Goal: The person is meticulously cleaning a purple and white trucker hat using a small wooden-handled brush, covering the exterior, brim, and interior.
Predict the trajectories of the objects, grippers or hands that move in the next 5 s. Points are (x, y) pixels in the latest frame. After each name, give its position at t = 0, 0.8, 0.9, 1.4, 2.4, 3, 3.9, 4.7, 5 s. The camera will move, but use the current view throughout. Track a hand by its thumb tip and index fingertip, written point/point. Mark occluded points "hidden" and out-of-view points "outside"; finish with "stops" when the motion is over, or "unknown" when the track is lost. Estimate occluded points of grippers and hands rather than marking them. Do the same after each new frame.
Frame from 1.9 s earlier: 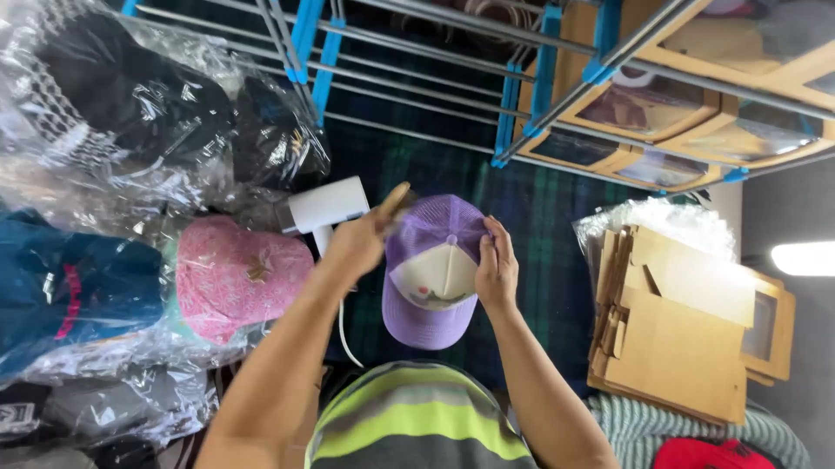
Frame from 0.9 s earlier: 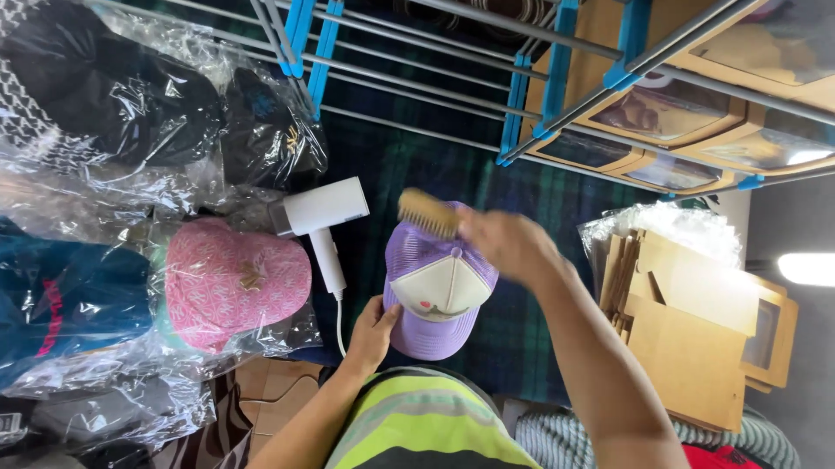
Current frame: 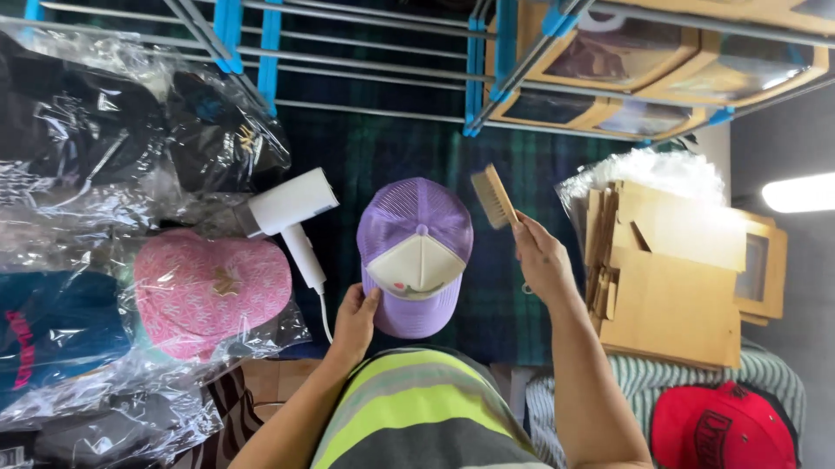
small wooden-handled brush: (497, 199) (458, 227) (483, 229) (459, 182) (495, 245) (451, 172) (417, 190) (420, 164) (366, 205)
left hand: (374, 288)/(378, 285) (375, 285)/(378, 284) (374, 286)/(377, 286) (374, 286)/(377, 285) (372, 288)/(375, 285) (374, 285)/(377, 284) (403, 207)/(401, 185) (399, 172)/(397, 184) (355, 227)/(346, 206)
right hand: (516, 227)/(512, 216) (483, 262)/(478, 248) (494, 249)/(480, 254) (479, 211)/(474, 210) (503, 281)/(498, 275) (477, 207)/(467, 201) (464, 237)/(459, 229) (435, 231)/(433, 222) (430, 220)/(435, 195)

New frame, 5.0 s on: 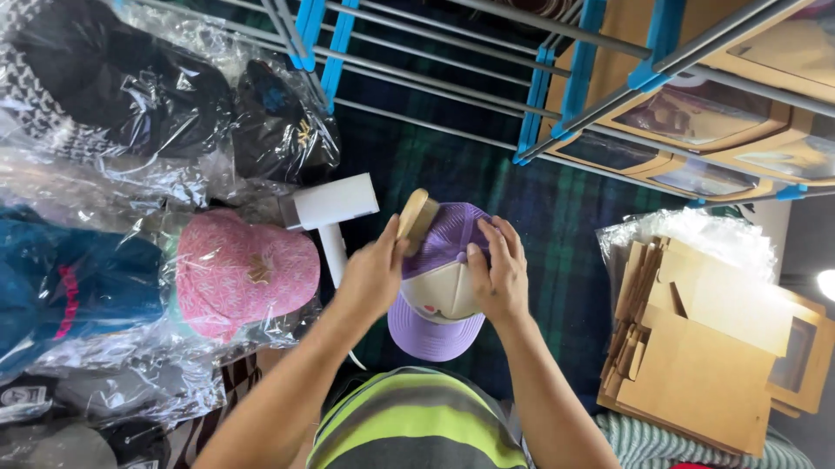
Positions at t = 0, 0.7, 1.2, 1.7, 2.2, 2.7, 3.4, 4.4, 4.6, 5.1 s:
small wooden-handled brush: (414, 221) (451, 256) (397, 250) (380, 258) (381, 264) (381, 267) (404, 252) (471, 197) (514, 195) (514, 292)
left hand: (399, 241)/(393, 218) (436, 292)/(439, 252) (392, 280)/(382, 248) (375, 281)/(367, 255) (377, 286)/(371, 262) (370, 282)/(375, 268) (424, 288)/(404, 265) (405, 304)/(404, 295) (402, 301)/(400, 294) (405, 297)/(404, 292)
right hand: (474, 249)/(484, 225) (489, 244)/(497, 218) (492, 245)/(498, 219) (491, 246)/(497, 221) (498, 247)/(507, 222) (505, 246)/(509, 227) (427, 318)/(432, 283) (491, 190)/(499, 208) (547, 219)/(539, 219) (519, 318)/(518, 314)

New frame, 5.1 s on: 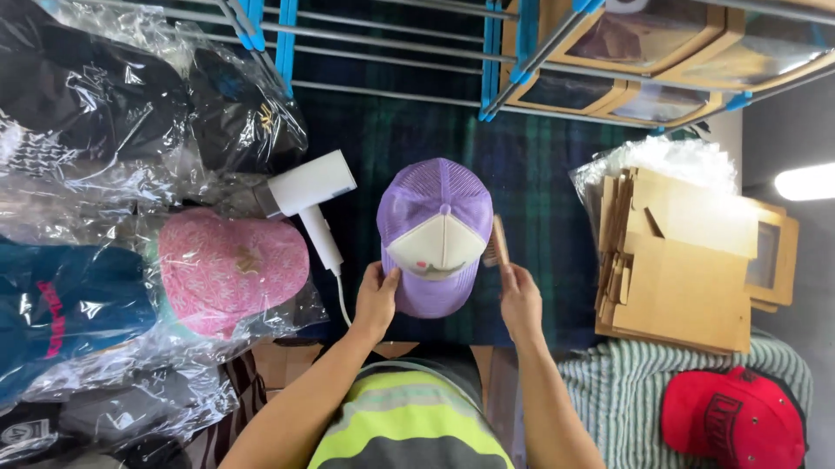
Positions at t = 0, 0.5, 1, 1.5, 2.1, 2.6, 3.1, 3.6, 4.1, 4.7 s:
small wooden-handled brush: (498, 244) (444, 246) (414, 286) (404, 292) (382, 297) (406, 294) (459, 292) (507, 276) (504, 265) (527, 222)
left hand: (394, 267)/(393, 264) (393, 268)/(391, 264) (397, 268)/(395, 261) (388, 268)/(394, 261) (347, 272)/(381, 277) (353, 273)/(389, 282) (383, 281)/(390, 282) stops
right hand: (508, 266)/(506, 264) (472, 282)/(474, 264) (441, 311)/(444, 293) (435, 319)/(439, 305) (408, 316)/(410, 302) (434, 313)/(436, 302) (479, 306)/(484, 298) (523, 302)/(532, 289) (510, 295)/(517, 296) (527, 257)/(528, 255)

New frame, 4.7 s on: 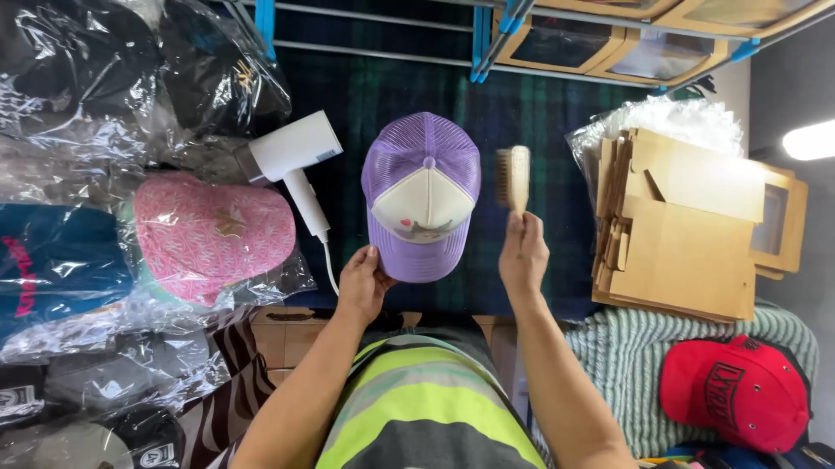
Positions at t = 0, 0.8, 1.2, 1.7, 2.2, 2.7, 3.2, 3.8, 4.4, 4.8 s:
small wooden-handled brush: (515, 181) (522, 216) (476, 230) (493, 185) (486, 225) (493, 236) (446, 275) (459, 266) (511, 239) (379, 262)
left hand: (370, 249)/(380, 246) (370, 247)/(378, 245) (369, 248)/(379, 245) (369, 249)/(380, 247) (369, 248)/(380, 246) (370, 246)/(379, 245) (373, 246)/(382, 245) (373, 246)/(382, 245) (365, 248)/(374, 250) (393, 288)/(396, 281)
right hand: (515, 218)/(517, 217) (530, 245)/(537, 244) (477, 263)/(469, 264) (500, 211)/(491, 221) (490, 259)/(486, 258) (506, 262)/(514, 253) (470, 289)/(476, 277) (477, 282)/(483, 279) (520, 271)/(528, 268) (424, 304)/(418, 287)

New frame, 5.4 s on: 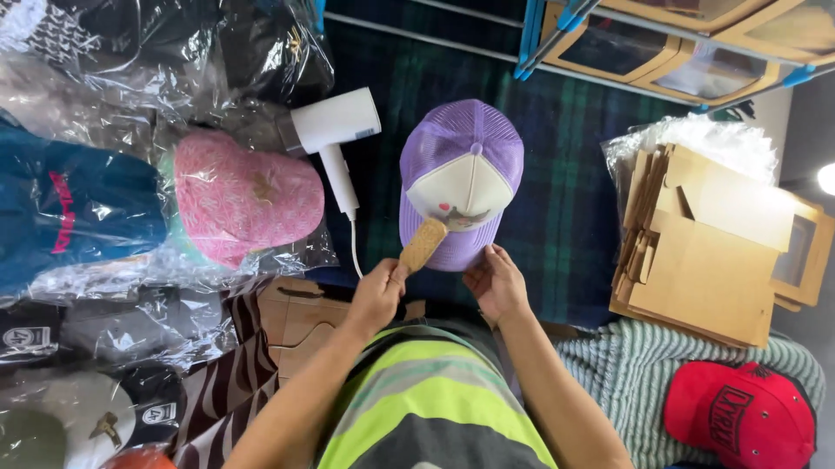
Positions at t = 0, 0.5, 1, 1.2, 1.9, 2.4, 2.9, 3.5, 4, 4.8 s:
small wooden-handled brush: (421, 248) (372, 219) (463, 175) (446, 188) (423, 239) (508, 242) (567, 234) (509, 244) (520, 206) (541, 173)
left hand: (403, 263)/(406, 278) (366, 246)/(369, 253) (444, 199)/(427, 215) (431, 216)/(414, 231) (384, 253)/(389, 246) (409, 242)/(413, 238) (410, 242)/(414, 236) (410, 242)/(413, 236) (410, 241)/(413, 238) (446, 175)/(428, 141)
right hand: (489, 248)/(482, 246) (489, 248)/(483, 246) (487, 249)/(479, 246) (489, 252)/(481, 250) (453, 278)/(452, 268) (529, 264)/(540, 261) (580, 264)/(589, 257) (525, 263)/(534, 262) (532, 238)/(526, 244) (560, 205)/(542, 215)

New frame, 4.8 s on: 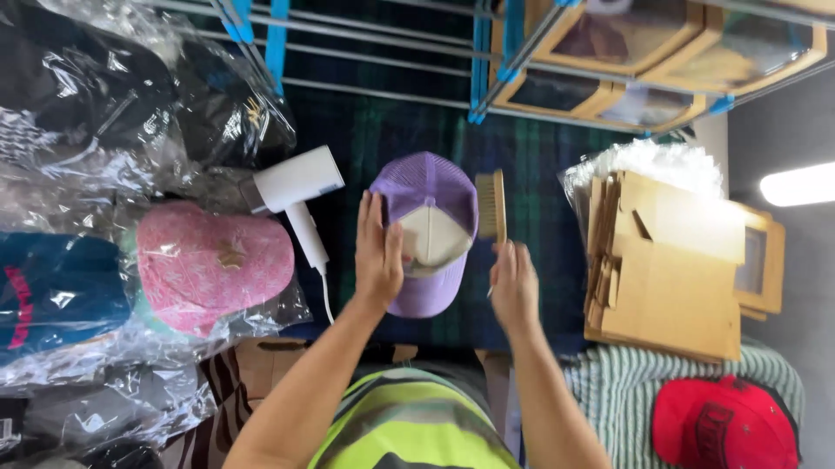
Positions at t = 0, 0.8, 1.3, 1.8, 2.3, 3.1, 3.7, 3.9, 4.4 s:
small wooden-handled brush: (493, 208) (487, 179) (463, 201) (469, 163) (427, 196) (475, 169) (363, 166) (369, 191) (358, 200)
left hand: (396, 227)/(377, 194) (388, 227)/(373, 192) (387, 227)/(371, 192) (387, 228)/(371, 192) (457, 244)/(423, 193) (457, 170)/(456, 170) (354, 182)/(341, 169) (356, 214)/(351, 200) (353, 231)/(336, 204)
right hand: (514, 238)/(500, 247) (494, 215)/(489, 214) (484, 240)/(475, 233) (490, 191)/(483, 192) (445, 253)/(447, 237) (440, 241)/(438, 234) (444, 219)/(453, 197) (447, 223)/(453, 198) (445, 226)/(452, 196)

